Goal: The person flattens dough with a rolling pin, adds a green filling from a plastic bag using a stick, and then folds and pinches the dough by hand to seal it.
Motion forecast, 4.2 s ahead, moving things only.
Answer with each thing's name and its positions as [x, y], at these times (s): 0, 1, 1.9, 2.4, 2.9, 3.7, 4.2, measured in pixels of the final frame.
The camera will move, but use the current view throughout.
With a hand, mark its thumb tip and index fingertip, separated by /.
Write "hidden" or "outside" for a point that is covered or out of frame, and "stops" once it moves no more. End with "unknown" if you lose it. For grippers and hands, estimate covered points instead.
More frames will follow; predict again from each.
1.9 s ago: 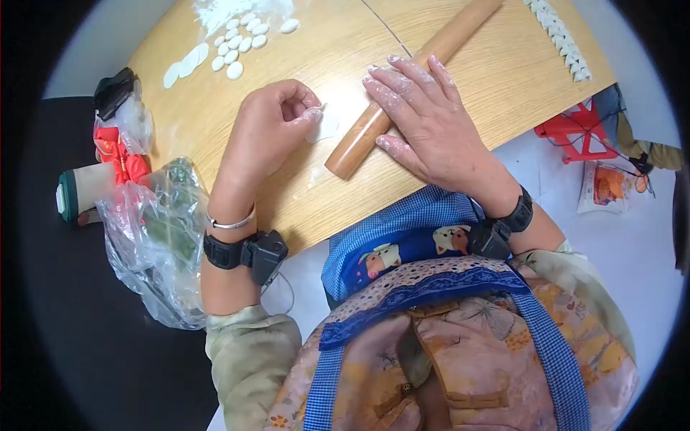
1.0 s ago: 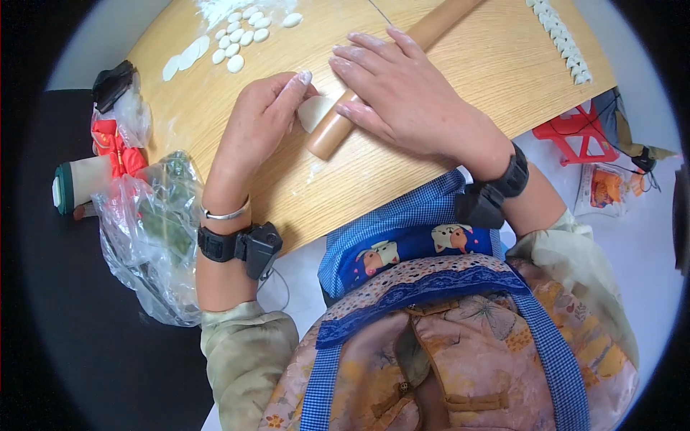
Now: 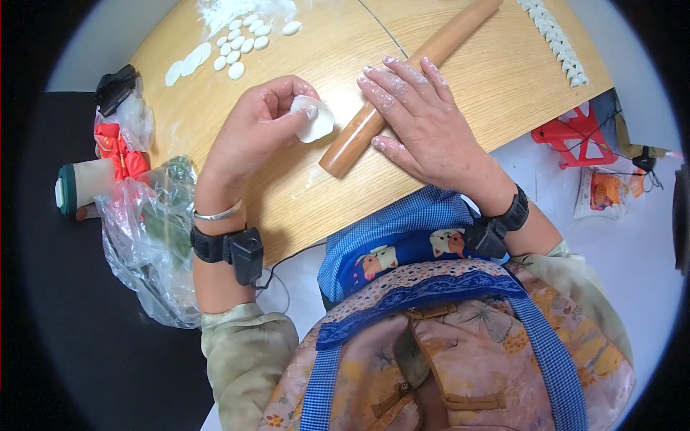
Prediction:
wooden rolling pin: [411, 78] [396, 75] [383, 69] [391, 73] [404, 80] stops
thin round dough wrapper: [313, 119] [314, 117] [301, 123] [307, 130] [314, 137] [293, 114] [289, 119]
left hand: [312, 114]/[315, 107] [307, 110]/[300, 104] [289, 84]/[298, 101] [296, 121]/[294, 115] [299, 131]/[290, 124] [290, 115]/[287, 106] [286, 121]/[281, 112]
right hand: [377, 138]/[366, 83] [357, 124]/[342, 74] [331, 111]/[325, 63] [352, 125]/[334, 77] [373, 142]/[354, 90] stops

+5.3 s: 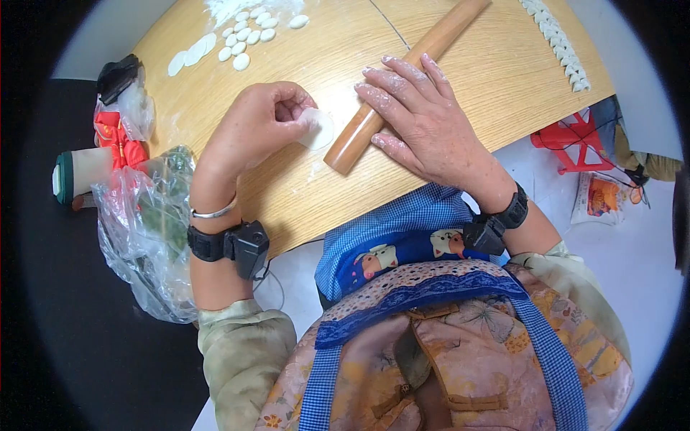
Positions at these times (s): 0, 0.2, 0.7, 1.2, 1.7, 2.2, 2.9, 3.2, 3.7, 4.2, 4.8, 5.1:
wooden rolling pin: [408, 79] [406, 77] [382, 64] [408, 78] [406, 78] [380, 63] [388, 70] [402, 80] [431, 63] stops
thin round dough wrapper: [315, 128] [314, 127] [308, 118] [318, 124] [313, 124] [310, 121] [312, 123] [314, 125] [264, 87] [185, 80] [176, 71] [176, 71]
left hand: [304, 121]/[307, 115] [300, 117]/[304, 112] [301, 92]/[302, 106] [306, 115]/[303, 113] [307, 98]/[309, 110] [308, 108]/[305, 115] [308, 110]/[304, 110] [306, 116]/[300, 112] [258, 76]/[256, 79] [180, 75]/[181, 75] [198, 26]/[197, 28] [264, 7]/[260, 4]
right hand: [377, 137]/[363, 88] [374, 134]/[360, 86] [324, 101]/[318, 57] [380, 140]/[364, 86] [373, 137]/[360, 82] [328, 109]/[319, 62] [336, 127]/[328, 75] [368, 146]/[356, 95] [388, 157]/[376, 107] [393, 160]/[386, 111] [394, 158]/[388, 114] [396, 158]/[391, 114]

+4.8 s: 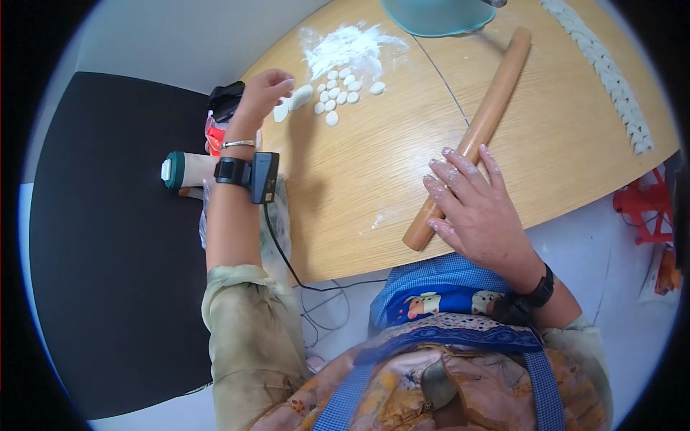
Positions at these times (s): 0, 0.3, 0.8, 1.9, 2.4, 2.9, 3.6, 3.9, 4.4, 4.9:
wooden rolling pin: [479, 135] [479, 136] [478, 134] [477, 137] [459, 156] [443, 161] [435, 173] [448, 178] [429, 155] [448, 181]
small white dough disc: [332, 119] [332, 119] [332, 119] [338, 127] [398, 186] [390, 190] [388, 195] [388, 198] [384, 179] [388, 200]
left hand: [295, 82]/[295, 81] [347, 71]/[346, 66] [342, 118]/[319, 111] [339, 127]/[333, 123] [398, 179]/[398, 176] [391, 184]/[384, 183] [388, 184]/[382, 180] [388, 189]/[381, 184] [385, 169]/[378, 182] [388, 192]/[377, 191]
right hand: [432, 222]/[434, 184] [434, 222]/[436, 185] [439, 223]/[438, 186] [438, 220]/[440, 189] [430, 233]/[426, 188] [411, 200]/[414, 172] [411, 205]/[406, 176] [425, 220]/[416, 184] [388, 170]/[384, 137] [425, 222]/[419, 181]

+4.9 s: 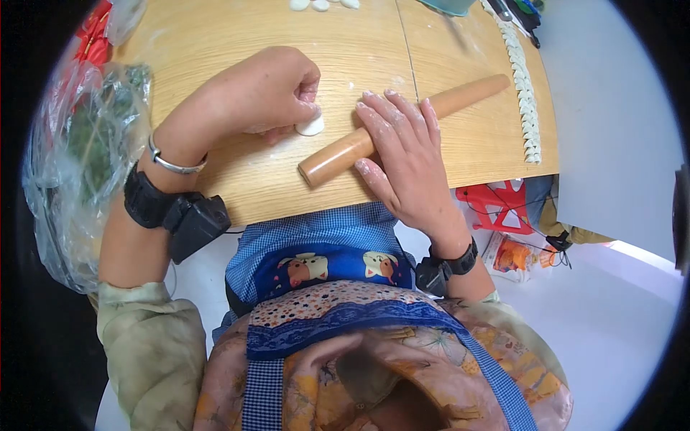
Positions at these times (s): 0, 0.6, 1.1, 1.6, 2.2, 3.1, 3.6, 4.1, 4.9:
wooden rolling pin: [408, 122] [392, 95] [404, 117] [403, 117] [403, 115] [401, 117] [399, 113] [393, 100] [406, 116]
small white dough disc: [309, 124] [303, 108] [307, 118] [299, 126] [306, 115] [314, 104] [318, 103] [302, 105] [305, 104]
left hand: [310, 115]/[297, 109] [314, 75]/[297, 88] [293, 118]/[306, 101] [289, 128]/[293, 109] [313, 103]/[302, 104] [316, 101]/[313, 97] [328, 98]/[319, 95] [317, 77]/[295, 91] [311, 98]/[300, 97]
right hand: [359, 162]/[364, 111] [329, 102]/[338, 61] [348, 160]/[357, 103] [345, 158]/[355, 102] [344, 156]/[354, 102] [351, 163]/[356, 107] [347, 155]/[352, 102] [332, 127]/[345, 78] [352, 156]/[366, 102]

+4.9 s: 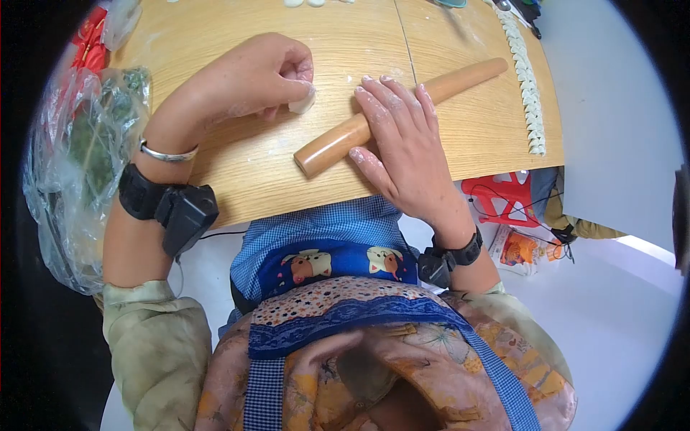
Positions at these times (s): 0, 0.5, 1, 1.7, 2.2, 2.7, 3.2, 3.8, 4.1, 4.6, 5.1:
wooden rolling pin: [404, 109] [402, 105] [383, 73] [404, 105] [378, 73] [398, 102] [388, 84] [393, 95] [395, 98] [378, 73] [402, 109]
small white dough disc: [302, 100] [300, 116] [299, 114] [297, 112] [299, 110] [301, 109] [296, 101] [297, 103] [294, 121] [283, 107] [304, 99]
left hand: [308, 93]/[297, 93] [295, 105]/[297, 102] [321, 57]/[293, 94] [314, 95]/[296, 100] [322, 62]/[286, 96] [305, 110]/[298, 104] [318, 56]/[290, 87] [295, 94]/[286, 89] [297, 110]/[290, 105] [308, 77]/[286, 95] [307, 101]/[304, 95]
right hand: [352, 151]/[364, 95] [349, 146]/[359, 93] [313, 82]/[328, 40] [353, 150]/[366, 94] [306, 85]/[322, 41] [349, 146]/[361, 89] [326, 114]/[339, 63] [343, 140]/[358, 80] [346, 144]/[360, 85] [316, 101]/[332, 51] [353, 157]/[368, 100]

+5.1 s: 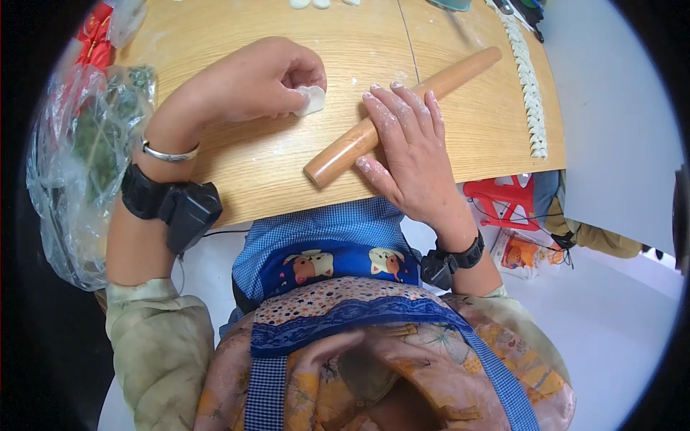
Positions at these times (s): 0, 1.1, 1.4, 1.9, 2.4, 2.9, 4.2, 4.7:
wooden rolling pin: [406, 111] [407, 110] [396, 92] [399, 98] [401, 100] [396, 94] [401, 98] [388, 78]
left hand: [312, 102]/[310, 96] [317, 95]/[311, 96] [329, 71]/[303, 94] [328, 91]/[306, 94] [315, 88]/[316, 83] [322, 84]/[301, 92] [324, 82]/[315, 85] [330, 66]/[308, 89]
right hand: [357, 158]/[373, 102] [360, 150]/[370, 100] [336, 111]/[349, 63] [353, 136]/[362, 81] [352, 138]/[363, 84] [345, 123]/[357, 75] [354, 134]/[367, 85] [328, 93]/[345, 49]

